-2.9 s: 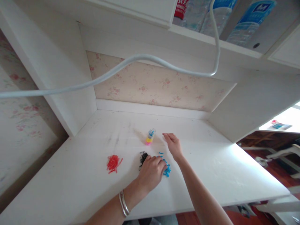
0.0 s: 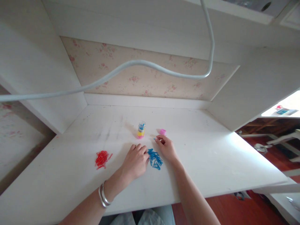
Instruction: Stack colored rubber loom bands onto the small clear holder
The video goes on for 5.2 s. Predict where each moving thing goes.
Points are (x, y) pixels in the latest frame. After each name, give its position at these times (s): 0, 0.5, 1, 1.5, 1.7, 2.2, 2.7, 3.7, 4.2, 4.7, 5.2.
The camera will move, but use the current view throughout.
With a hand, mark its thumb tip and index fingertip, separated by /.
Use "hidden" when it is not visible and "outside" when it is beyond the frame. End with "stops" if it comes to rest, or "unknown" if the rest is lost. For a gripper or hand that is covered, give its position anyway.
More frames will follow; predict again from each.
blue loom band: (155, 139) (151, 127) (141, 121) hidden hidden hidden hidden hidden hidden hidden hidden
blue loom band: hidden hidden hidden hidden (145, 143) (143, 122) hidden hidden hidden hidden hidden
left hand: (149, 159)/(148, 161) (147, 153)/(148, 154) (145, 152)/(145, 154) (145, 150)/(147, 151) (143, 145)/(145, 145) (141, 123)/(142, 123) (143, 138)/(146, 137) (153, 162)/(153, 163) (152, 159)/(153, 159) (146, 149)/(148, 149) (140, 133)/(140, 132)
right hand: (157, 139)/(156, 138) (153, 128)/(154, 127) (142, 121)/(142, 121) (154, 144)/(152, 143) (152, 150)/(149, 148) (157, 145)/(154, 148) (157, 146)/(155, 148) (155, 124)/(157, 122) (149, 124)/(149, 123) (154, 147)/(149, 147) (155, 148)/(151, 147)

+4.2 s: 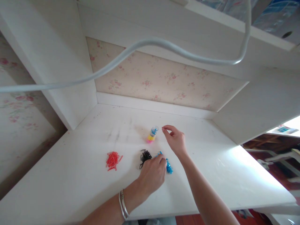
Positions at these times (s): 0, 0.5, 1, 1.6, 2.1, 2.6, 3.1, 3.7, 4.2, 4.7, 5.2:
blue loom band: hidden hidden hidden hidden hidden (168, 143) (160, 127) hidden hidden hidden hidden
left hand: (166, 165)/(166, 165) (162, 155)/(163, 155) (156, 137)/(155, 136) (157, 128)/(156, 127) (158, 141)/(158, 140) (164, 167)/(161, 165) (162, 166)/(161, 168) (163, 163)/(161, 164) (161, 156)/(161, 158) (158, 135)/(157, 134) (156, 126)/(156, 126)
right hand: (165, 129)/(163, 129) (166, 153)/(161, 152) (166, 154)/(162, 153) (166, 153)/(162, 151) (169, 149)/(166, 151) (172, 145)/(169, 146) (165, 128)/(162, 128) (165, 129)/(162, 130) (170, 156)/(165, 154) (169, 156)/(166, 156) (171, 154)/(168, 156)

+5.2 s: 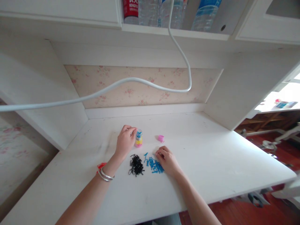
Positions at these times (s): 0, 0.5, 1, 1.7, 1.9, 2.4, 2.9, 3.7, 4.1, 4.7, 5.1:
blue loom band: hidden (156, 150) (156, 147) (137, 130) (135, 131) hidden hidden hidden hidden hidden hidden
blue loom band: hidden hidden hidden hidden hidden hidden hidden hidden hidden (151, 140) (139, 129)
left hand: (136, 130)/(137, 129) (145, 157)/(146, 159) (147, 165)/(145, 166) (142, 157)/(142, 159) (141, 157)/(142, 159) (140, 154)/(142, 154) (135, 136)/(137, 135) (139, 150)/(142, 147) (146, 161)/(147, 161) (147, 161)/(147, 162) (146, 158)/(147, 159)
right hand: (157, 153)/(156, 156) (159, 150)/(157, 152) (158, 148)/(157, 150) (138, 129)/(139, 131) (137, 130)/(138, 132) (149, 154)/(148, 152) (150, 157)/(147, 153) (150, 156)/(146, 153) (151, 154)/(149, 155) (154, 139)/(152, 141) (141, 129)/(140, 129)

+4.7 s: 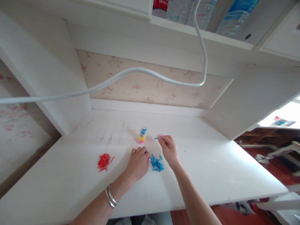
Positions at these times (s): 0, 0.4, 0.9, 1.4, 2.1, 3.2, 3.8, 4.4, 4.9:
blue loom band: (156, 138) (146, 126) hidden hidden hidden hidden hidden hidden hidden
blue loom band: hidden hidden hidden (148, 146) (146, 128) hidden hidden hidden hidden
blue loom band: hidden hidden hidden hidden hidden (161, 143) (145, 127) hidden hidden
left hand: (150, 158)/(149, 160) (149, 155)/(150, 156) (149, 157)/(151, 155) (147, 149)/(148, 146) (143, 128)/(146, 127) (148, 158)/(148, 161) (146, 154)/(147, 156) (145, 153)/(148, 153) (140, 142)/(141, 140)
right hand: (159, 138)/(157, 139) (149, 127)/(147, 127) (156, 135)/(154, 137) (163, 153)/(158, 150) (163, 155)/(159, 155) (163, 144)/(162, 145) (148, 126)/(147, 126) (154, 141)/(153, 142) (151, 154)/(149, 154)

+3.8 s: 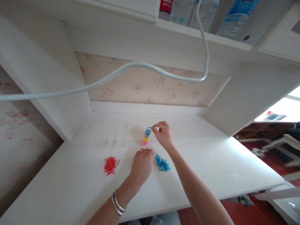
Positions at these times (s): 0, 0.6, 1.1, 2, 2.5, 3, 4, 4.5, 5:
blue loom band: hidden hidden hidden (159, 150) (159, 149) (157, 132) hidden hidden hidden
blue loom band: hidden hidden hidden hidden hidden hidden hidden (154, 147) (150, 129)
left hand: (153, 155)/(154, 156) (151, 154)/(154, 153) (147, 144)/(147, 141) (147, 129)/(149, 127) (148, 146)/(149, 144) (161, 170)/(157, 168) (160, 165)/(160, 167) (152, 147)/(152, 147) (148, 128)/(148, 129)
right hand: (153, 127)/(152, 127) (159, 142)/(158, 143) (157, 154)/(155, 154) (162, 149)/(160, 151) (161, 148)/(160, 150) (162, 132)/(160, 134) (159, 134)/(158, 136) (161, 155)/(159, 156) (164, 152)/(162, 154)

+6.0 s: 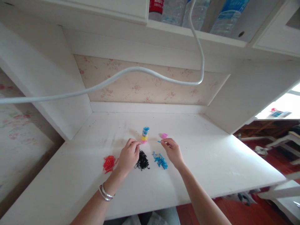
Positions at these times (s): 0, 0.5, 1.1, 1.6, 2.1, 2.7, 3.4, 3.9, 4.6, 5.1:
blue loom band: (159, 141) (145, 127) hidden hidden hidden hidden hidden hidden hidden hidden
blue loom band: hidden hidden hidden hidden hidden hidden (166, 150) (165, 148) (147, 127) hidden
left hand: (138, 146)/(142, 144) (138, 148)/(142, 147) (137, 149)/(141, 147) (137, 148)/(141, 146) (144, 153)/(147, 152) (157, 158)/(156, 161) (145, 128)/(146, 128) (146, 141)/(147, 141) (160, 167)/(159, 169) (158, 172)/(157, 172)
right hand: (162, 141)/(160, 142) (148, 127)/(146, 127) (150, 133)/(144, 134) (153, 132)/(143, 130) (163, 146)/(158, 143) (165, 155)/(161, 154) (169, 150)/(167, 153) (168, 148)/(166, 150) (151, 128)/(149, 128) (155, 132)/(153, 133)

